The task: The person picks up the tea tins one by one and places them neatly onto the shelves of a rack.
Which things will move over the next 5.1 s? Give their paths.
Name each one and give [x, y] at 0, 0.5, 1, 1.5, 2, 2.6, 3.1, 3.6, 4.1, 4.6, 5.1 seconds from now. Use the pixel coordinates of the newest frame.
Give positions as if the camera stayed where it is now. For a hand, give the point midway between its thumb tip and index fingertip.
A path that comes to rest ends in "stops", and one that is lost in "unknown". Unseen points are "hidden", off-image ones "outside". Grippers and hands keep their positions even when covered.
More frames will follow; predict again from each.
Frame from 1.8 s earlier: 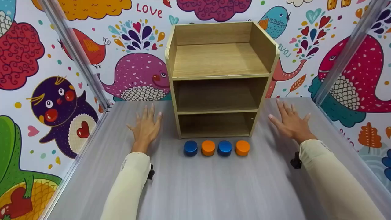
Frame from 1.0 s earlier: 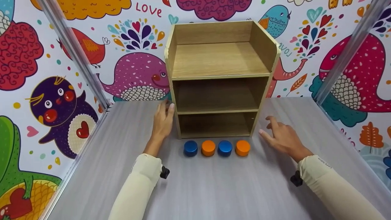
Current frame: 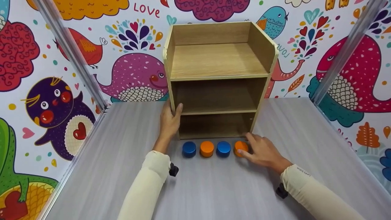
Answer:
orange tea tin: [241, 149] [241, 148] [241, 148] [241, 148] [242, 146] [242, 141] [242, 136] [245, 128] [249, 116] [254, 105] [259, 93]
right hand: [240, 146] [238, 150] [238, 153] [238, 153] [239, 150] [238, 144] [239, 139] [241, 131] [244, 119] [248, 107] [252, 96]

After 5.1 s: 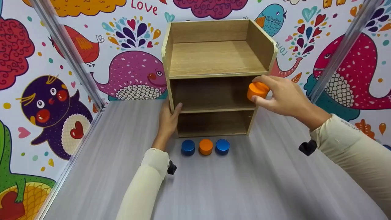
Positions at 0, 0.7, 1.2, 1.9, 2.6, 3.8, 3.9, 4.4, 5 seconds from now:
orange tea tin: [258, 91] [259, 75] [258, 71] [254, 65] [251, 64] stops
right hand: [251, 93] [253, 77] [252, 72] [250, 66] [247, 65] [249, 62] [250, 62] [257, 70] [251, 91]

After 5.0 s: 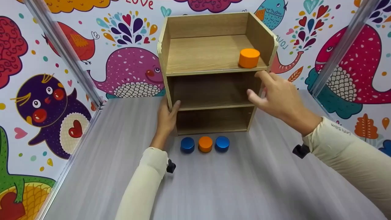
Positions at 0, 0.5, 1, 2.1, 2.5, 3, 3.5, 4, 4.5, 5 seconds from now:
right hand: [251, 87] [247, 106] [240, 121] [228, 141] [224, 146] [221, 147] [219, 147] [220, 145] [221, 142] [220, 138]

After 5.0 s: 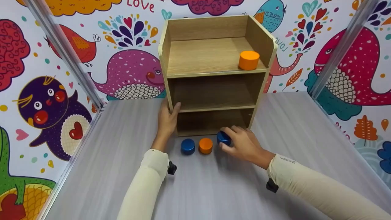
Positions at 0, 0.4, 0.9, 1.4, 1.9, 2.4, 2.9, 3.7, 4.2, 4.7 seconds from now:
blue tea tin: [224, 138] [226, 131] [228, 127] [229, 121] [230, 115] [229, 107] [229, 98] [229, 85] [226, 80] [227, 72]
right hand: [220, 140] [222, 134] [224, 129] [225, 123] [225, 116] [224, 109] [223, 100] [224, 86] [222, 80] [222, 71]

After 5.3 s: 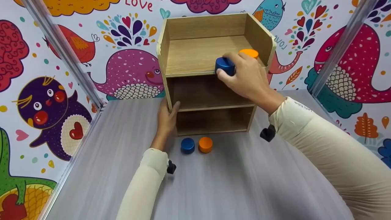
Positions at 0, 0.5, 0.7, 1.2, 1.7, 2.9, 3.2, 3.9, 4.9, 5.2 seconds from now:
right hand: [220, 65] [219, 62] [218, 62] [218, 60] [217, 59] [221, 106] [218, 117] [206, 140] [205, 146] [204, 146]

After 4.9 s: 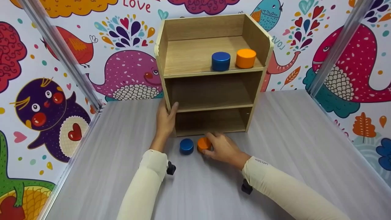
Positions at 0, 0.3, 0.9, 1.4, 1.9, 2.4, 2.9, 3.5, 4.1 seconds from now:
orange tea tin: [204, 145] [204, 145] [204, 145] [204, 145] [206, 143] [206, 139] [203, 132] [201, 123] [200, 108]
right hand: [204, 147] [203, 147] [203, 148] [203, 149] [204, 146] [204, 142] [202, 135] [199, 125] [197, 110]

